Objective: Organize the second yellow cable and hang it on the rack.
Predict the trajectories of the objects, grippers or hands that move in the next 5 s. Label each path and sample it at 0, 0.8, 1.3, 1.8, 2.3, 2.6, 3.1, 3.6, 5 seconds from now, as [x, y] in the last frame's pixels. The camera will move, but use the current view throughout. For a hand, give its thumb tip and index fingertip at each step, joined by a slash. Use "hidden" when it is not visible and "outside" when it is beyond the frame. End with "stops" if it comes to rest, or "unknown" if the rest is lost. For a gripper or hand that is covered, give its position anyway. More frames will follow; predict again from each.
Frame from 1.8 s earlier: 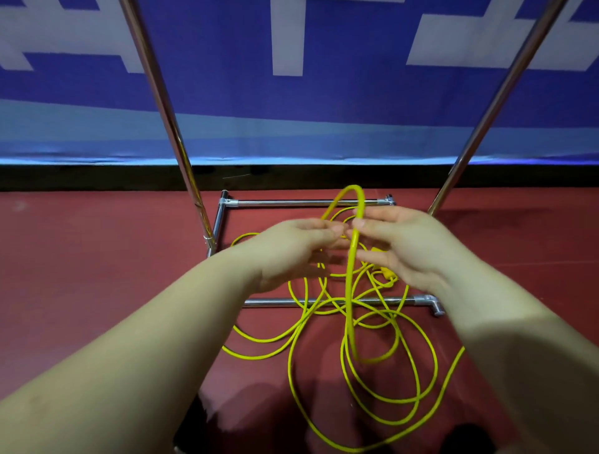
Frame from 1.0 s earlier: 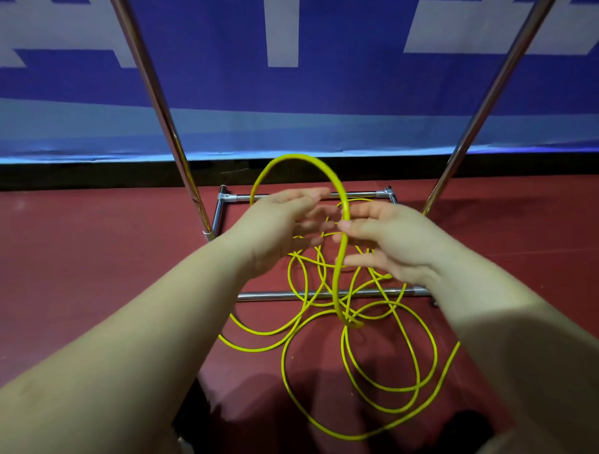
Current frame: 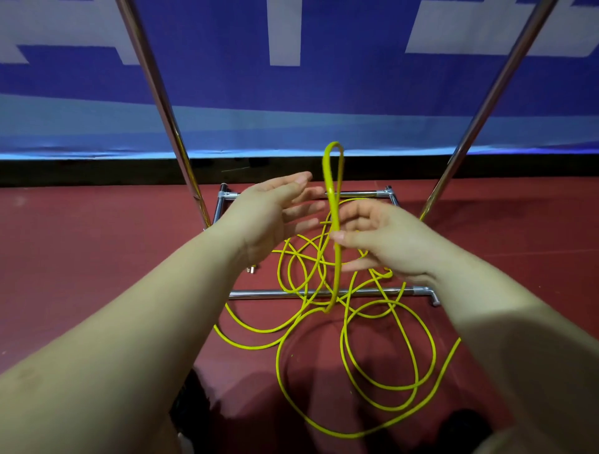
yellow extension cable: [337, 276] [320, 278] [329, 277] [352, 268] [346, 279] [349, 264] [344, 272] [347, 273] [332, 275]
left hand: [305, 179]/[318, 174] [309, 189]/[318, 189] [310, 190]/[319, 196] [353, 252]/[358, 251] [291, 181]/[298, 184] [338, 236]/[348, 232] [312, 194]/[320, 192] [351, 240]/[365, 246] [349, 229]/[356, 225]
right hand: [327, 234]/[330, 219] [313, 256]/[307, 250] [316, 247]/[305, 223] [380, 187]/[382, 176] [321, 263]/[314, 255] [355, 218]/[346, 202] [334, 248]/[326, 240] [370, 196]/[369, 186] [370, 185]/[370, 175]

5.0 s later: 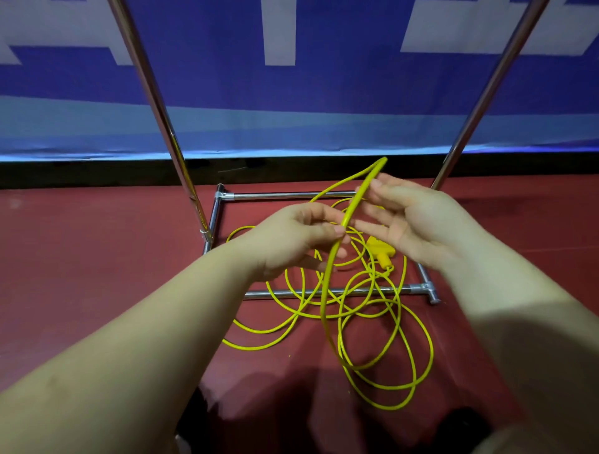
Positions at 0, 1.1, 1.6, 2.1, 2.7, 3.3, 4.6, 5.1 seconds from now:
yellow extension cable: [328, 274] [338, 276] [338, 277] [347, 274] [326, 278] [339, 280] [350, 283] [349, 282]
left hand: [344, 229]/[351, 224] [319, 190]/[335, 210] [345, 232]/[357, 232] [308, 185]/[320, 180] [333, 220]/[345, 218] [349, 245]/[363, 242] [343, 219]/[359, 217] [337, 215]/[356, 209]
right hand: [365, 184]/[364, 174] [330, 235]/[319, 226] [373, 187]/[375, 186] [329, 241]/[328, 227] [347, 213]/[350, 214] [384, 190]/[385, 186] [354, 209]/[352, 204] [357, 211]/[354, 199]

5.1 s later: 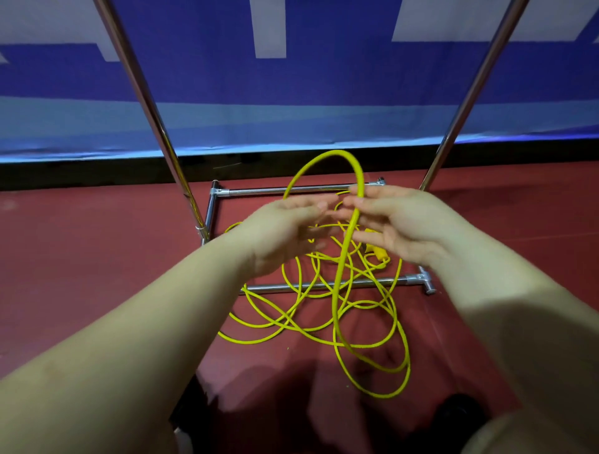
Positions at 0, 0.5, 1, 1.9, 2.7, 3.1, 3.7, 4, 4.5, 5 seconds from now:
yellow extension cable: [340, 271] [330, 272] [346, 266] [345, 266] [342, 260] [325, 260] [322, 262] [329, 258] [326, 257] [332, 261]
left hand: [327, 205]/[345, 199] [310, 200]/[316, 187] [343, 234]/[358, 232] [312, 188]/[321, 174] [300, 173]/[306, 160] [342, 236]/[354, 214] [286, 182]/[283, 174] [339, 236]/[351, 230] [302, 186]/[307, 177] [347, 235]/[361, 241]
right hand: [346, 201]/[343, 189] [328, 244]/[323, 234] [361, 188]/[358, 175] [331, 216]/[330, 205] [321, 230]/[318, 224] [368, 175]/[370, 164] [309, 253]/[305, 235] [356, 186]/[357, 173] [315, 250]/[311, 234] [364, 173]/[365, 165]

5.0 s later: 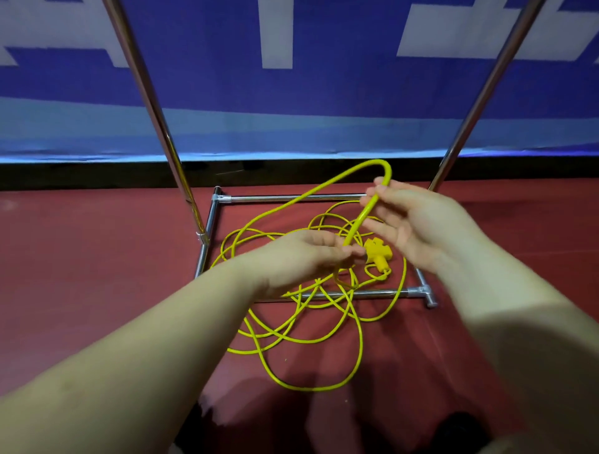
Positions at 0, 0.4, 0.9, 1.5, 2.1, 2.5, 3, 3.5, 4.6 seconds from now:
yellow extension cable: [335, 273] [328, 269] [345, 266] [323, 269] [340, 266] [336, 263] [334, 264] [333, 254] [329, 271]
left hand: [351, 247]/[365, 253] [317, 199]/[332, 200] [350, 239]/[364, 239] [324, 200]/[339, 200] [348, 242]/[362, 243] [314, 185]/[331, 185] [351, 235]/[363, 232] [311, 178]/[319, 180] [341, 227]/[354, 229]
right hand: [369, 186]/[371, 178] [323, 256]/[324, 242] [363, 190]/[360, 187] [311, 284]/[306, 278] [380, 176]/[376, 173] [318, 272]/[314, 263] [377, 179]/[371, 170] [323, 263]/[325, 255] [352, 212]/[345, 206]

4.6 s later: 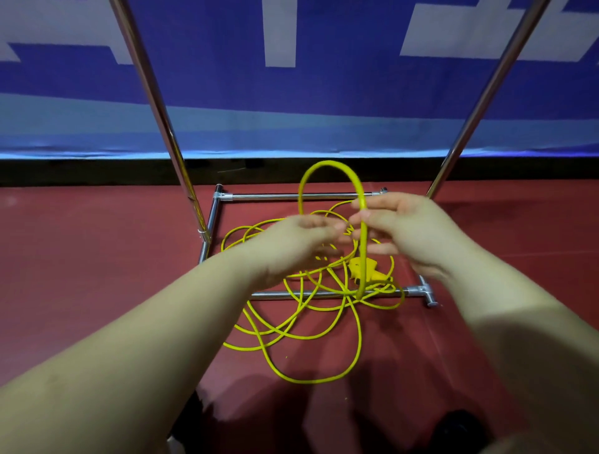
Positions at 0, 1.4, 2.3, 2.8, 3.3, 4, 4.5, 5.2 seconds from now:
yellow extension cable: [332, 270] [334, 265] [339, 261] [340, 263] [331, 256] [341, 259] [337, 257] [333, 259]
left hand: [345, 226]/[357, 227] [328, 202]/[344, 200] [324, 190]/[340, 194] [341, 211]/[359, 214] [319, 182]/[325, 180] [359, 219]/[368, 231] [308, 167]/[324, 177] [321, 185]/[336, 193]
right hand: [355, 211]/[349, 205] [344, 216]/[343, 205] [339, 229]/[336, 213] [368, 187]/[371, 182] [328, 258]/[323, 242] [399, 161]/[393, 165] [326, 255]/[327, 243] [332, 228]/[328, 217]

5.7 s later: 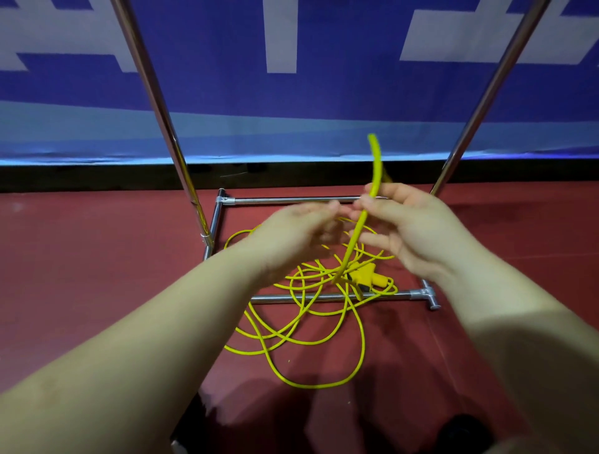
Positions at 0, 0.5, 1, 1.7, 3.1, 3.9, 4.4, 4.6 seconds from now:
yellow extension cable: [341, 270] [332, 270] [338, 265] [336, 257] [329, 282] [324, 274] [340, 272] [340, 270]
left hand: [340, 204]/[358, 215] [317, 192]/[331, 194] [325, 193]/[346, 201] [307, 183]/[314, 182] [319, 201]/[330, 204] [299, 174]/[308, 171] [343, 236]/[356, 231] [353, 246]/[360, 240]
right hand: [356, 198]/[360, 189] [326, 258]/[319, 240] [351, 205]/[354, 202] [325, 265]/[323, 258] [339, 237]/[331, 232] [324, 281]/[328, 262] [359, 207]/[360, 202] [374, 190]/[376, 188]

